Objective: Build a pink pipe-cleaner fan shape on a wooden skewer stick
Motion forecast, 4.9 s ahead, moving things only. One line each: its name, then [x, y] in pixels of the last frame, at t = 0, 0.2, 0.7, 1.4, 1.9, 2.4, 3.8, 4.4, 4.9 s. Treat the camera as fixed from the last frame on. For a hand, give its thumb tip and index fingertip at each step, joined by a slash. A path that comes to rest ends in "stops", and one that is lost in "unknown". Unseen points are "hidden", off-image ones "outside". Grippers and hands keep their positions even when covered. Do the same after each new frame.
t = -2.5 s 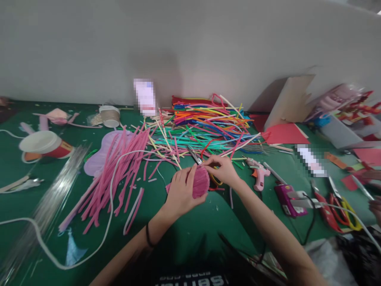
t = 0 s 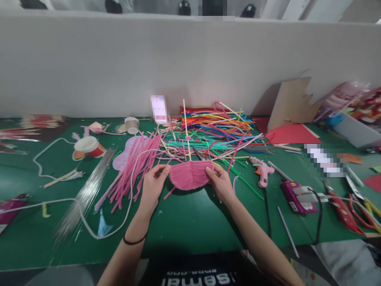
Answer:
pink pipe-cleaner fan on wooden skewer: [190, 175] [190, 175] [191, 172] [194, 172] [210, 164] [203, 172] [203, 176] [194, 178] [188, 184]
long pink pipe cleaner: hidden hidden hidden hidden hidden hidden [152, 172] [167, 170] [163, 175]
left hand: [170, 167]/[170, 167] [172, 169]/[171, 169] [172, 168]/[171, 169] [175, 166]/[175, 170] [164, 163]/[169, 163] [148, 163]/[144, 167] [119, 187]/[119, 184] [145, 178]/[148, 178] [179, 170]/[181, 170]
right hand: [207, 169]/[203, 165] [206, 170]/[202, 166] [200, 177]/[196, 171] [195, 177]/[191, 179] [205, 170]/[201, 172] [205, 174]/[200, 188] [208, 181]/[204, 187] [199, 182]/[196, 192] [190, 187]/[188, 194]

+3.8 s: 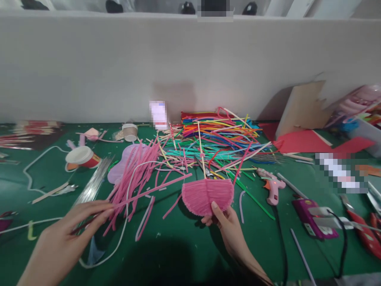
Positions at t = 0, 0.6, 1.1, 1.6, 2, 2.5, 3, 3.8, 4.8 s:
pink pipe-cleaner fan on wooden skewer: [207, 195] [197, 199] [190, 204] [191, 203] [193, 201] [192, 201] [191, 202] [189, 209] [194, 212]
long pink pipe cleaner: [150, 191] [167, 189] [163, 193] [164, 198] [165, 197] [162, 200] [163, 201] [160, 206] [174, 200]
left hand: [110, 217]/[112, 209] [142, 201]/[145, 198] [181, 187]/[183, 186] [184, 191]/[187, 194] [186, 193]/[191, 185] [187, 179]/[185, 167] [193, 180]/[177, 161] [193, 182]/[177, 164] [191, 209]/[190, 195]
right hand: [213, 203]/[209, 208] [204, 205]/[200, 214] [193, 209]/[191, 214] [193, 209]/[192, 212] [193, 209]/[191, 210] [195, 209]/[192, 210] [194, 209]/[192, 211] [204, 182]/[199, 179] [218, 196]/[219, 190]

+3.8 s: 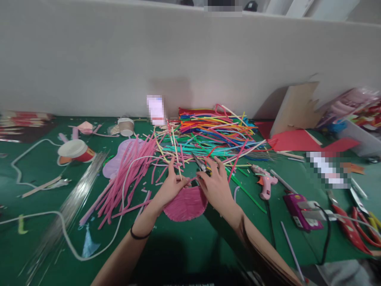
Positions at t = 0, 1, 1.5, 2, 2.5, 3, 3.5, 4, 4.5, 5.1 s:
long pink pipe cleaner: [156, 199] [171, 194] [169, 194] [169, 194] [169, 195] [168, 196] [171, 194] [173, 194] [167, 191] [167, 192]
left hand: [190, 177]/[174, 159] [187, 203]/[187, 190] [190, 228]/[187, 202] [157, 210]/[156, 195] [139, 206]/[137, 198] [141, 212]/[137, 208] [150, 208]/[150, 206] [165, 193]/[168, 192] [144, 196]/[110, 182] [182, 193]/[180, 196]
right hand: [201, 177]/[196, 174] [214, 191]/[215, 185] [203, 211]/[205, 193] [207, 197]/[208, 189] [213, 188]/[211, 187] [214, 197]/[210, 195] [209, 196]/[203, 193] [195, 197]/[190, 192] [200, 192]/[192, 189] [200, 193]/[193, 191]

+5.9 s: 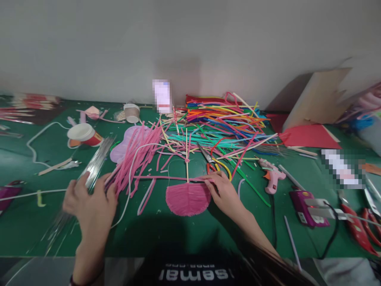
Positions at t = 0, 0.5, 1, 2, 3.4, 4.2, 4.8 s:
pink pipe-cleaner fan on wooden skewer: [188, 199] [188, 199] [182, 201] [180, 212] [180, 213] [180, 215] [180, 217]
long pink pipe cleaner: [167, 178] [171, 178] [170, 177] [168, 182] [153, 209] [153, 211] [154, 218]
left hand: [119, 184]/[115, 177] [142, 186]/[143, 184] [152, 185]/[151, 180] [160, 184]/[150, 174] [167, 199]/[167, 200] [169, 200]/[168, 202] [169, 201]/[169, 203]
right hand: [207, 182]/[200, 180] [206, 184]/[202, 181] [198, 184]/[193, 183] [195, 192]/[190, 192] [202, 190]/[200, 189] [189, 200]/[187, 199] [181, 200]/[175, 195]

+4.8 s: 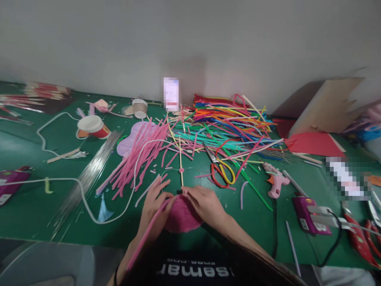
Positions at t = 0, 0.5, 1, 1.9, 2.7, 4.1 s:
pink pipe-cleaner fan on wooden skewer: [183, 214] [185, 222] [187, 227] [187, 230] [185, 230] [195, 192]
long pink pipe cleaner: [158, 212] [160, 202] [176, 189] [190, 188] [185, 183] [224, 181]
left hand: [173, 197]/[173, 198] [178, 199]/[179, 199] [183, 202]/[182, 203] [176, 206]/[178, 207] [177, 209]/[177, 210] [181, 182]/[173, 167]
right hand: [186, 196]/[180, 191] [183, 196]/[178, 193] [186, 196]/[178, 193] [184, 198]/[185, 201] [179, 207]/[181, 204] [208, 176]/[214, 182]

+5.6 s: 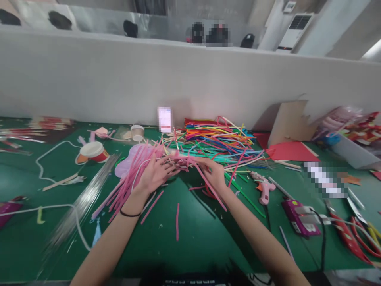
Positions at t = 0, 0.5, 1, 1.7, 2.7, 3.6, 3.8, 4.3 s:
pink pipe-cleaner fan on wooden skewer: [180, 160] [192, 162] [192, 158] [189, 155] [188, 159] [195, 161] [195, 172] [195, 177]
left hand: [161, 153]/[174, 156] [179, 166]/[178, 163] [182, 162]/[182, 159] [173, 154]/[177, 155] [179, 154]/[181, 154] [179, 160]/[179, 165] [183, 165]/[182, 168] [185, 165]/[184, 170]
right hand: [200, 165]/[193, 162] [210, 181]/[197, 171] [193, 174]/[191, 173] [197, 172]/[202, 165] [191, 174]/[194, 169] [209, 161]/[206, 161] [210, 154]/[205, 154] [193, 163]/[191, 163]

